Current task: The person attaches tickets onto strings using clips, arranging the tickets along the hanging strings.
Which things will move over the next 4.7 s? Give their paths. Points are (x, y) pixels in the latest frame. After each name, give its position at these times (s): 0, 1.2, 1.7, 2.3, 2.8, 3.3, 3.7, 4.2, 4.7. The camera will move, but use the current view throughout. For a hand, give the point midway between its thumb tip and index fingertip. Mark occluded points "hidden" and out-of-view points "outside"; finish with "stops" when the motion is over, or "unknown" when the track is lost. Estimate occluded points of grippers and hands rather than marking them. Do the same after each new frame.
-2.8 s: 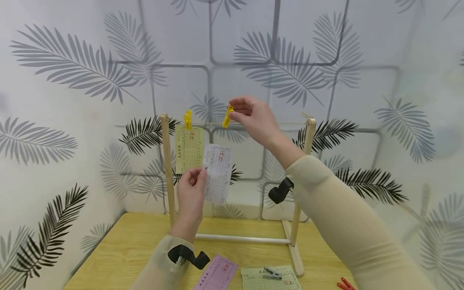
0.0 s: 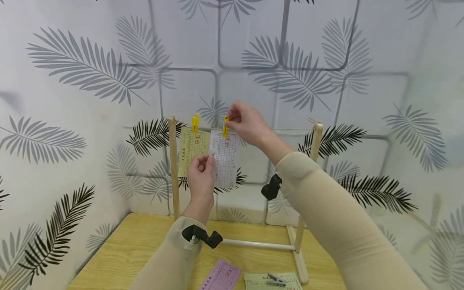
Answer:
left hand: (216, 156) (215, 157) (213, 161) (211, 171) (214, 188) (224, 204) (231, 214) (239, 224) (246, 237)
right hand: (229, 123) (228, 124) (236, 127) (249, 154) (261, 190) (272, 217) (276, 228) (278, 243) (275, 253)

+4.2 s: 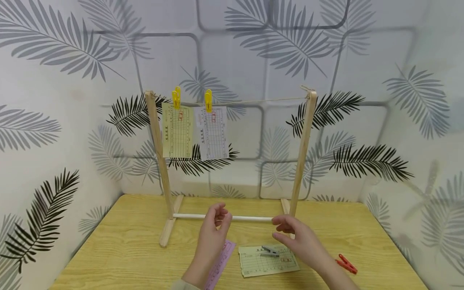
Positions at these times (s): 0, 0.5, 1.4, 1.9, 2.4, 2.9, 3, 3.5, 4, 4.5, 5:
left hand: (231, 204) (238, 215) (250, 233) (252, 240) (251, 243) stops
right hand: (270, 220) (268, 229) (267, 236) (267, 238) (268, 239) (267, 243) (267, 243) (268, 247) stops

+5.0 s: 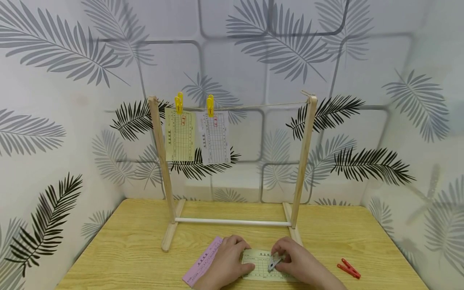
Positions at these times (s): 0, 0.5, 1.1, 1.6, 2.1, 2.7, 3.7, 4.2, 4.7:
pale green ticket: (266, 266) (266, 266) (264, 266) (266, 268) (259, 262) (258, 244) (253, 213) (254, 198) (248, 176)
gray clip: (274, 263) (275, 263) (271, 262) (272, 256) (277, 240) (285, 219) (295, 176) (294, 138) (279, 111)
left hand: (253, 250) (251, 247) (247, 243) (249, 247) (244, 240) (241, 229) (234, 210) (236, 201) (232, 184)
right hand: (270, 252) (270, 253) (270, 250) (272, 246) (276, 232) (285, 212) (296, 170) (292, 135) (280, 106)

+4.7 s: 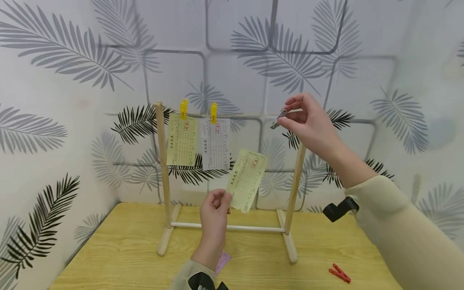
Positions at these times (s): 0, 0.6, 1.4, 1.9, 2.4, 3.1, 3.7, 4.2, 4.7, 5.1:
pale green ticket: (246, 180) (245, 167) (246, 159) (247, 153) (245, 150) (245, 149) (245, 149) (245, 150) (247, 149) (247, 146)
gray clip: (279, 120) (265, 104) (253, 105) (251, 109) (250, 114) (249, 118) stops
left hand: (231, 189) (231, 178) (232, 170) (234, 166) (233, 163) (233, 162) (234, 163) (234, 164) stops
right hand: (279, 116) (266, 96) (256, 98) (254, 101) (252, 106) (249, 109) (249, 112) (246, 111) stops

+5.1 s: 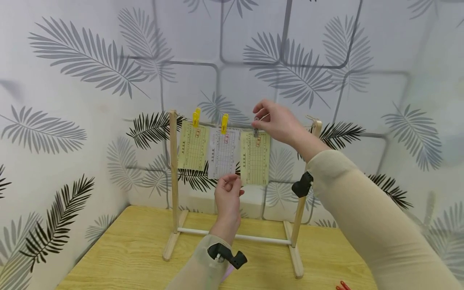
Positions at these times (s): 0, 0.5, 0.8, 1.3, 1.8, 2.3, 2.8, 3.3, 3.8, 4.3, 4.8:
pink ticket: (229, 271) (229, 271) (229, 271) (229, 271) (229, 271) (229, 271) (229, 271) (229, 271) (229, 271) (229, 271) (226, 260)
left hand: (240, 174) (237, 176) (234, 180) (232, 191) (229, 204) (224, 215) (219, 227) (218, 235) (217, 242) (214, 249) (213, 256)
right hand: (253, 121) (254, 121) (260, 123) (269, 156) (275, 203) (278, 224) (285, 237) (296, 245) (311, 249) (328, 250) (337, 256)

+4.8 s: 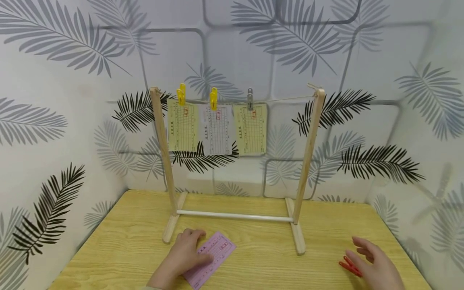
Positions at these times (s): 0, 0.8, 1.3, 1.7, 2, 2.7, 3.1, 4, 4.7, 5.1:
pink ticket: (211, 260) (211, 259) (212, 258) (213, 254) (214, 253) (215, 249) (214, 246) (216, 238) stops
red clip: (350, 267) (350, 267) (350, 267) (350, 267) (350, 267) (350, 267) (350, 267) (341, 268) (338, 268) (334, 268)
left hand: (213, 238) (213, 242) (210, 236) (213, 241) (212, 239) (213, 240) (213, 234) (213, 227) stops
right hand: (340, 234) (339, 244) (339, 244) (338, 243) (339, 244) (339, 247) (338, 247) (337, 243) (331, 251) (328, 252)

